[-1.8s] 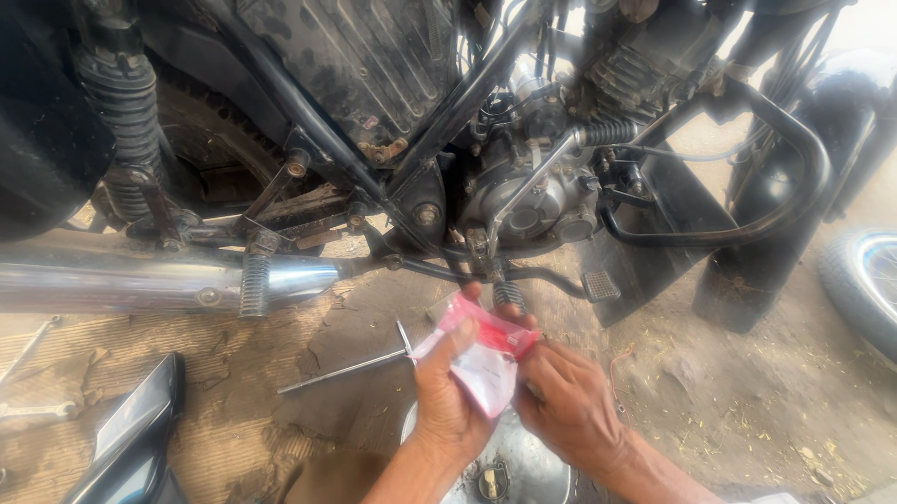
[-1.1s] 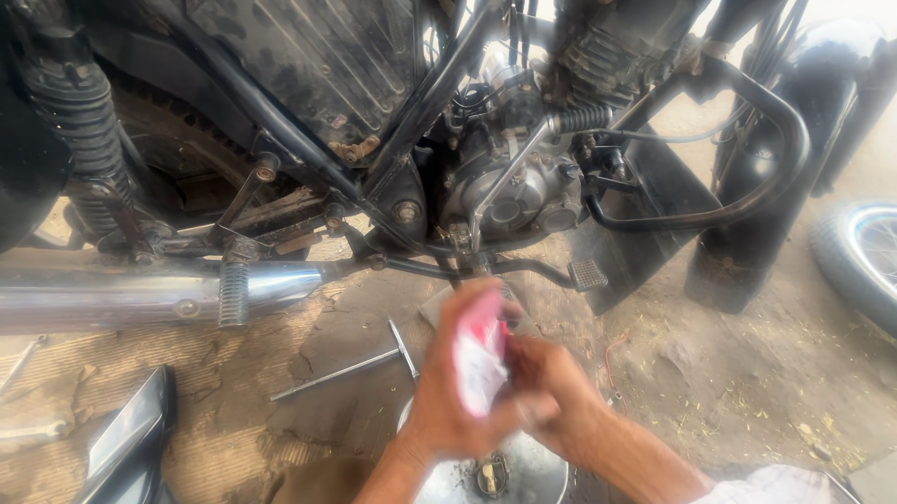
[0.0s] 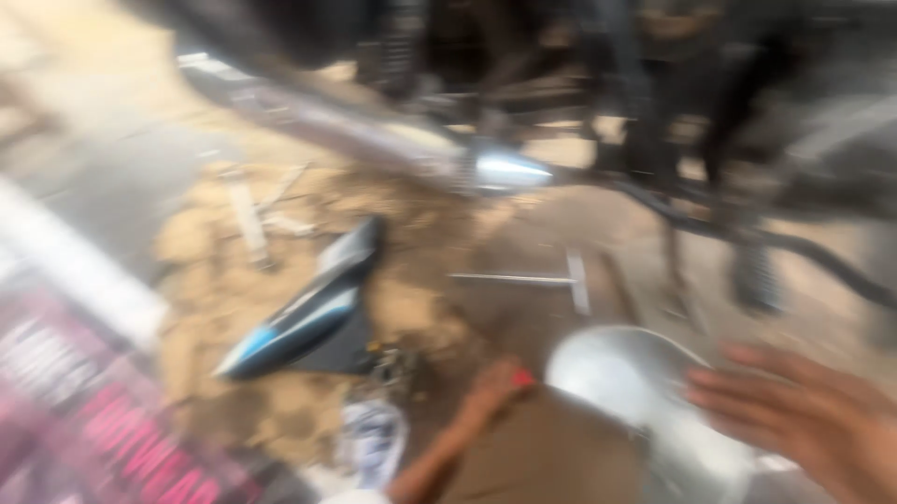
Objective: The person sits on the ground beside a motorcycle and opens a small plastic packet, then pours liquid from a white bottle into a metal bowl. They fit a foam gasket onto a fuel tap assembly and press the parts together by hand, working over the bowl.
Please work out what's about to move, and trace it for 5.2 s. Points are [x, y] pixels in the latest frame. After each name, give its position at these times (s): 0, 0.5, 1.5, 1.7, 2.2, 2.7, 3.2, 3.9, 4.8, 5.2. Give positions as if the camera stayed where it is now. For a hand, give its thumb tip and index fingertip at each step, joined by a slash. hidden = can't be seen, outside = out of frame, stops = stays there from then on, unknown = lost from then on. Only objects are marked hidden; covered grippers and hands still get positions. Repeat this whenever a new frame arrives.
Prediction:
cream ring-shaped float (foam gasket): [675, 441] [675, 441] [617, 427] [623, 420] [760, 384] [738, 317] [735, 306] [740, 319] [752, 331] [750, 332]
left hand: [512, 400]/[520, 375] [580, 267]/[567, 231] [612, 417]/[610, 425] [620, 412]/[627, 414] [769, 372]/[774, 367] [720, 325]/[737, 307] [726, 302]/[738, 292] [735, 316]/[741, 308] [751, 322]/[744, 315] [754, 321]/[748, 316]
right hand: [790, 367]/[730, 350] [763, 391]/[719, 374] [797, 447]/[759, 417] [796, 441]/[763, 413] [797, 385]/[777, 373] [785, 339]/[742, 330] [787, 355]/[759, 328] [791, 338]/[767, 331] [785, 348]/[787, 339] [780, 351]/[786, 342]

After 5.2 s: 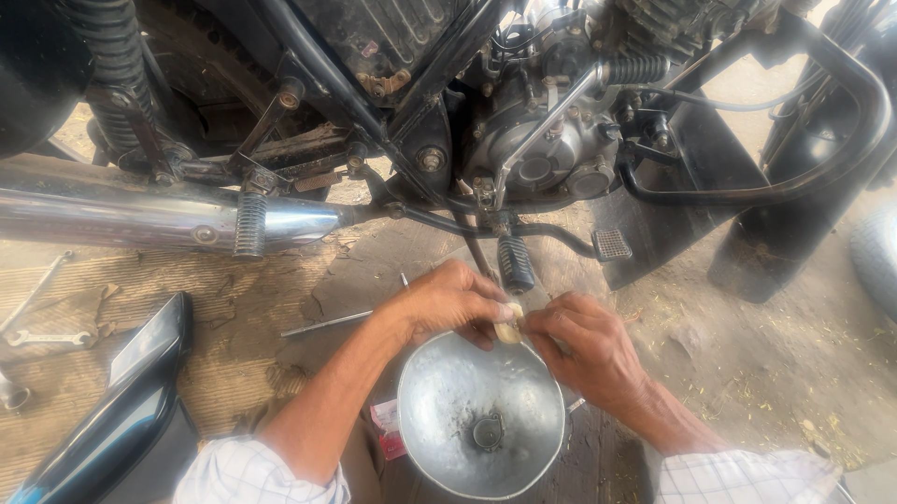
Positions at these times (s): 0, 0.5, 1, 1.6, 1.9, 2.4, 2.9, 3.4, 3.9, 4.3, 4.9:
cream ring-shaped float (foam gasket): [509, 323] [507, 325] [503, 328] [502, 326] [500, 326] [497, 324] [498, 324] [496, 323] [496, 323] [384, 290] [493, 330]
left hand: [508, 314]/[511, 309] [512, 310]/[513, 310] [511, 311]/[513, 313] [511, 307]/[512, 310] [508, 307]/[510, 308] [505, 303]/[510, 307] [507, 304]/[511, 307] [506, 301]/[510, 305] [504, 303]/[511, 308] [380, 273]/[388, 270] [490, 318]/[495, 316]
right hand: [529, 332]/[528, 324] [524, 338]/[522, 328] [517, 340]/[515, 330] [523, 338]/[514, 324] [522, 339]/[513, 324] [523, 337]/[512, 321] [523, 337]/[514, 323] [522, 339]/[514, 321] [540, 323]/[537, 313] [665, 306]/[662, 294] outside

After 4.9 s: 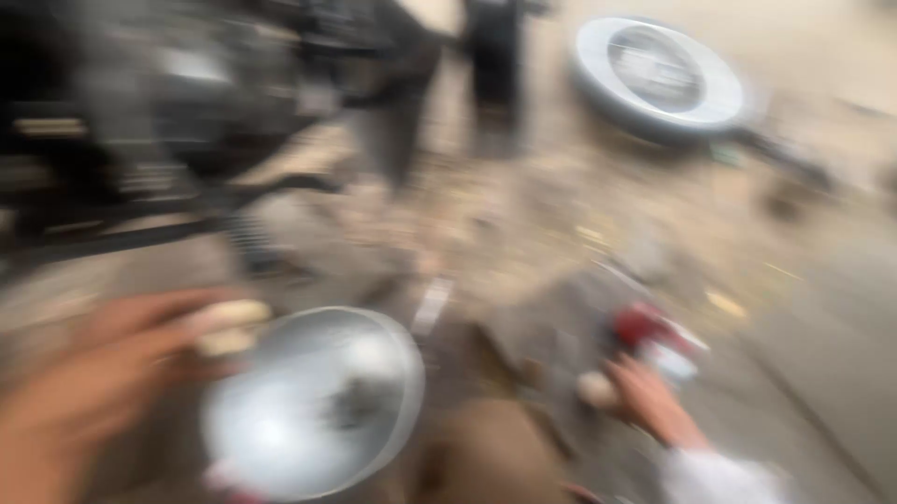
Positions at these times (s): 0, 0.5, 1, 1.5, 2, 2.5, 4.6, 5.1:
cream ring-shaped float (foam gasket): [228, 326] [246, 325] [261, 305] [247, 326] [252, 325] [234, 334] hidden hidden
white plastic bottle: [598, 389] [606, 303] [361, 184] [279, 258] [283, 252] [455, 284] hidden hidden
left hand: [207, 319]/[229, 309] [237, 314]/[257, 293] [252, 303]/[258, 290] [247, 304]/[251, 292] [254, 301]/[257, 288] [223, 324]/[235, 304] outside outside
right hand: [603, 397]/[601, 349] [598, 317]/[592, 291] [370, 232]/[373, 167] [273, 311]/[290, 230] [286, 302]/[292, 226] [442, 297]/[462, 250] unknown

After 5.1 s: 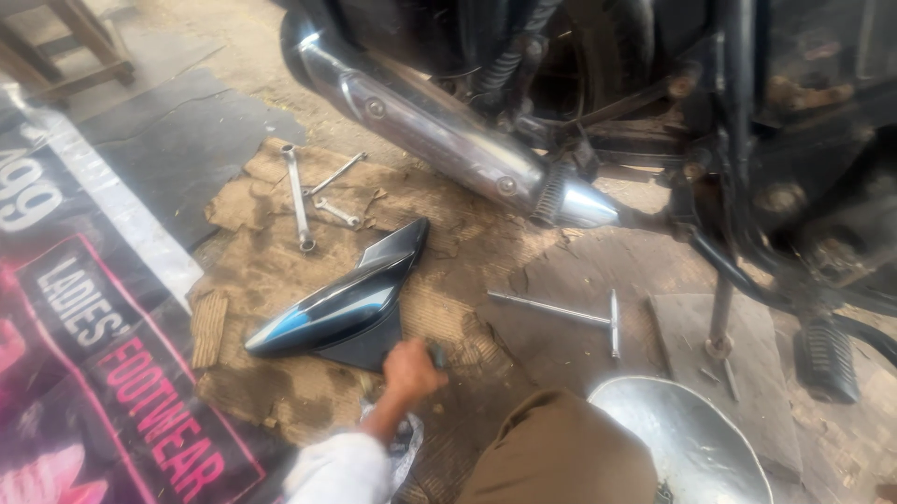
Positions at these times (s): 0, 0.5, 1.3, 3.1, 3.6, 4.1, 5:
metal carburetor body (fuel tap assembly): [435, 358] [544, 309] [880, 473] [355, 471] [298, 444] [384, 422] outside
left hand: [439, 375]/[419, 356] [512, 262]/[532, 280] [774, 336]/[816, 387] [316, 392]/[359, 374] [272, 385]/[311, 371] [335, 374]/[371, 360] [845, 459]/outside

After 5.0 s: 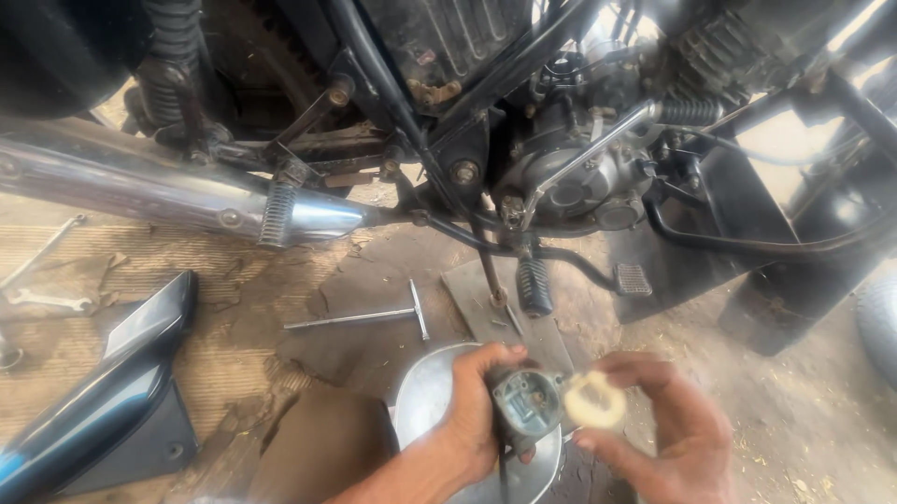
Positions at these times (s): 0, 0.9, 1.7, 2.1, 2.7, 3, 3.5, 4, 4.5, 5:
cream ring-shaped float (foam gasket): [594, 402] [538, 408] [538, 411] [540, 410] [544, 403] [544, 404] [544, 403] [512, 378] [411, 407] [384, 423]
metal carburetor body (fuel tap assembly): [527, 403] [534, 413] [533, 415] [535, 414] [535, 410] [535, 412] [534, 410] [506, 388] [423, 398] [401, 408]
left hand: [511, 345]/[545, 374] [513, 353]/[562, 400] [519, 362]/[559, 396] [522, 363]/[558, 394] [526, 369]/[558, 389] [526, 369]/[557, 386] [528, 363]/[557, 391] [497, 352]/[527, 356] [382, 368]/[438, 359] [346, 376]/[405, 363]
right hand: [580, 432]/[609, 383] [520, 445]/[553, 383] [522, 449]/[553, 385] [527, 444]/[551, 387] [535, 436]/[559, 369] [534, 435]/[558, 370] [534, 437]/[554, 371] [602, 400]/[600, 348] [515, 456]/[514, 440] [470, 481]/[486, 431]

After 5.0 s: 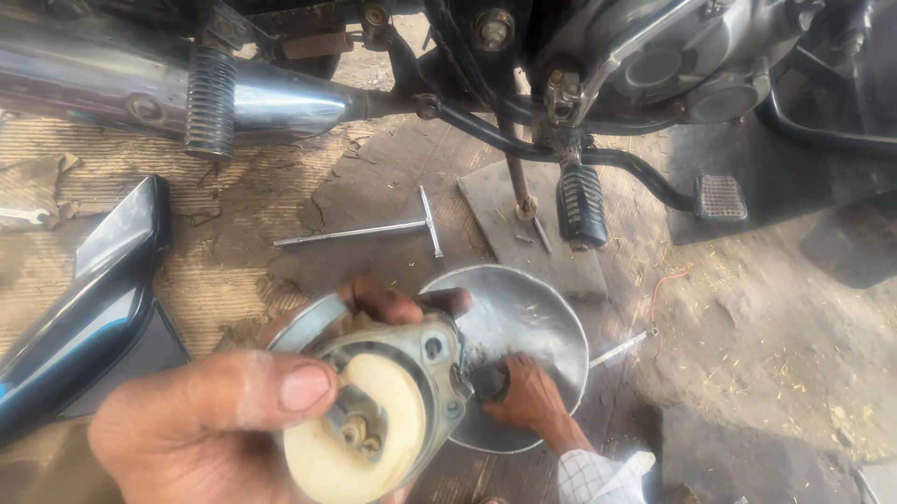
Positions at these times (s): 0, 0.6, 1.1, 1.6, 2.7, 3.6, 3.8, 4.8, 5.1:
cream ring-shaped float (foam gasket): [356, 431] [363, 430] [380, 446] [508, 441] [457, 386] [580, 455] [573, 454] outside [600, 487]
white plastic bottle: hidden hidden hidden hidden outside [780, 411] [781, 419] outside hidden
metal carburetor body (fuel tap assembly): [385, 406] [393, 401] [408, 420] [529, 434] [482, 394] [603, 465] [599, 464] outside [635, 490]
left hand: [286, 365]/[396, 326] [304, 379]/[405, 319] [345, 382]/[431, 359] [504, 397]/[592, 352] [423, 323]/[447, 330] [612, 428]/[645, 402] [609, 426]/[647, 404] [648, 463]/[709, 449] [600, 441]/[698, 395]
right hand: [487, 409]/[506, 358] [527, 370]/[521, 366] [506, 374]/[511, 367] [583, 353]/[572, 351] outside [748, 440]/[788, 391] [760, 448]/[783, 399] outside [721, 427]/[713, 405]

